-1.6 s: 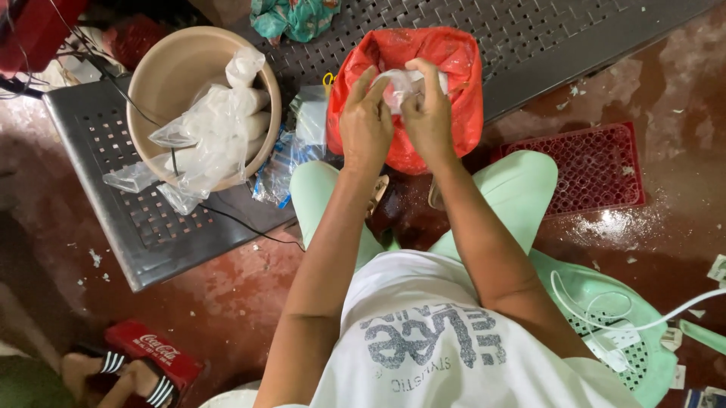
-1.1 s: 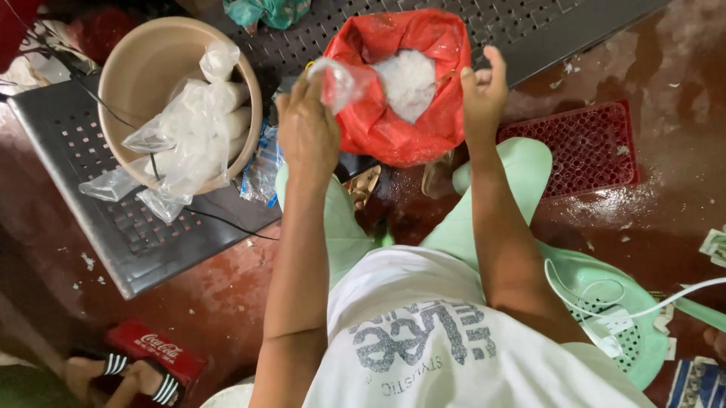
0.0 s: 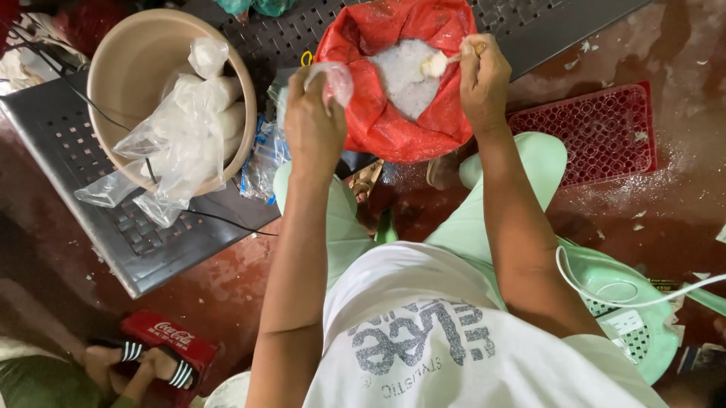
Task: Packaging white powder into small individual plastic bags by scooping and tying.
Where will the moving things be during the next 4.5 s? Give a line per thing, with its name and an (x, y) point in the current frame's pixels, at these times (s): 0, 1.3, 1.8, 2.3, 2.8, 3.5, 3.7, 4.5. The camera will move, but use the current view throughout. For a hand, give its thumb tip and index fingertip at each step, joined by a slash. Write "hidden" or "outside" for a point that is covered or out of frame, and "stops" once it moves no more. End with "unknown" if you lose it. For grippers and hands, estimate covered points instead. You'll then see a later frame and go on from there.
small clear plastic bag: (329, 86) (384, 62) (393, 48) (375, 48) (344, 51) (386, 66) (392, 69) (346, 51)
yellow plastic spoon: (451, 59) (471, 50) (473, 45) (474, 39) (441, 65) (481, 52) (464, 46) (448, 43)
left hand: (324, 105)/(325, 76) (375, 81)/(384, 40) (395, 74)/(394, 34) (371, 72)/(368, 26) (341, 75)/(332, 29) (377, 89)/(373, 40) (385, 92)/(383, 39) (344, 77)/(333, 27)
right hand: (469, 50)/(462, 56) (516, 34)/(497, 38) (411, 67)/(405, 71) (516, 51)/(499, 43) (456, 61)/(446, 60) (530, 35)/(513, 40) (501, 25)/(485, 30) (477, 41)/(466, 41)

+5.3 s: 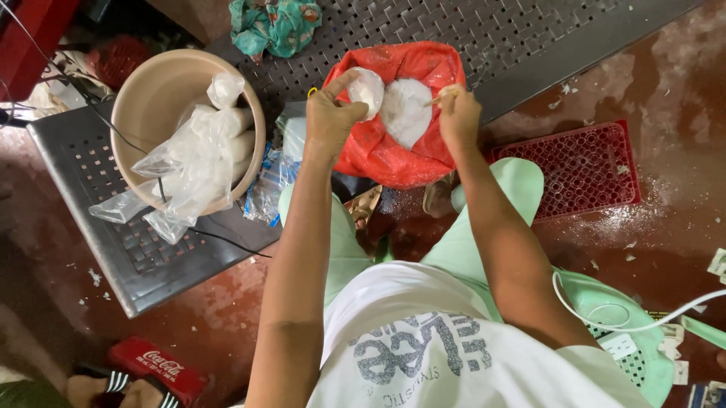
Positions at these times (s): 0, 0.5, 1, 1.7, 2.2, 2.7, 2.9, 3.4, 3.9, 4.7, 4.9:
small clear plastic bag: (365, 93) (385, 94) (371, 88) (344, 87) (362, 91) (380, 94) (380, 96) (354, 87) (351, 93) (355, 92) (357, 93)
yellow plastic spoon: (436, 101) (470, 87) hidden hidden (451, 106) (454, 74) (452, 73) (448, 70) (425, 82) (436, 87) (436, 86)
left hand: (362, 112)/(357, 72) (375, 114)/(373, 72) (380, 109)/(372, 75) (346, 96)/(334, 66) (367, 110)/(357, 72) (388, 119)/(389, 78) (383, 118)/(383, 78) (353, 102)/(345, 67) (351, 104)/(344, 70) (357, 104)/(349, 74) (360, 106)/(352, 72)
right hand: (453, 92)/(439, 98) (510, 71)/(495, 74) (391, 85)/(392, 92) (437, 102)/(436, 110) (478, 96)/(467, 98) (483, 55)/(466, 65) (404, 72)/(402, 85) (479, 67)/(464, 68) (430, 94)/(432, 94) (451, 89)/(442, 90) (450, 86)/(440, 88)

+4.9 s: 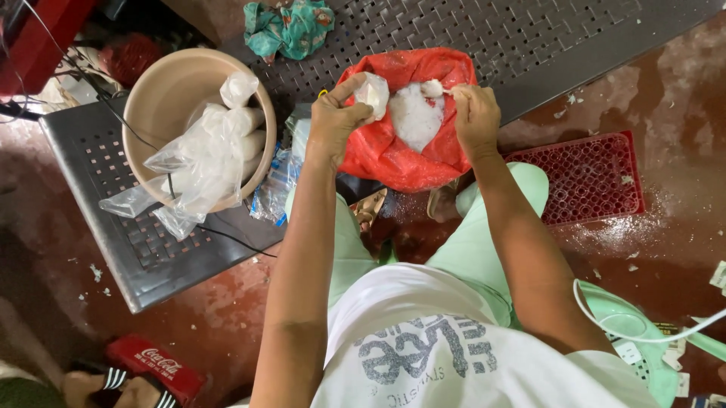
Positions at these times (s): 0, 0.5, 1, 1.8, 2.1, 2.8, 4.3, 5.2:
small clear plastic bag: (371, 96) (379, 100) (391, 101) (365, 92) (367, 96) (378, 97) (362, 99) (386, 101)
yellow plastic spoon: (447, 92) (454, 112) (468, 81) (451, 89) (432, 110) (484, 82) (450, 111) (470, 67)
left hand: (373, 109)/(366, 76) (378, 118)/(374, 77) (392, 122)/(393, 80) (358, 98)/(349, 61) (351, 108)/(358, 82) (379, 111)/(382, 67) (354, 109)/(350, 71) (387, 118)/(390, 70)
right hand: (461, 92)/(451, 94) (480, 106)/(471, 105) (505, 58)/(490, 63) (478, 78)/(469, 82) (443, 101)/(437, 104) (523, 58)/(511, 62) (470, 105)/(461, 104) (515, 47)/(500, 43)

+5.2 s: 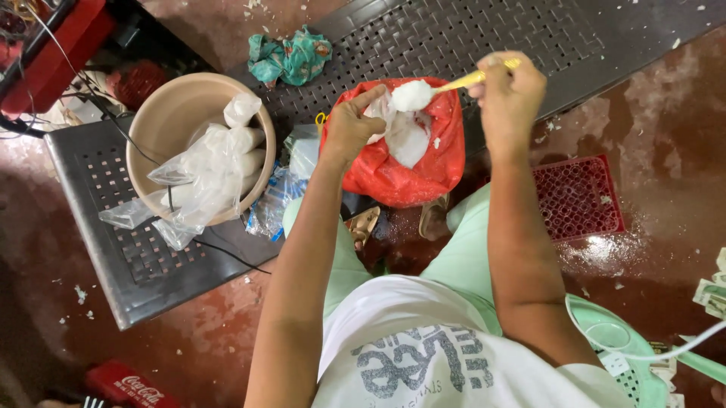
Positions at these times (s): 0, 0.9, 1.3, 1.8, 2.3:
small clear plastic bag: (380, 116) (351, 98) (352, 51) (365, 104) (368, 121)
yellow plastic spoon: (454, 84) (427, 108) (422, 121) (434, 132) (463, 98)
left hand: (381, 130)/(384, 88) (346, 92)/(347, 64) (320, 38)/(316, 17) (358, 107)/(361, 72) (367, 126)/(366, 92)
right hand: (492, 68)/(479, 64) (445, 98)/(435, 101) (429, 114)/(425, 115) (452, 124)/(442, 125) (499, 76)/(490, 76)

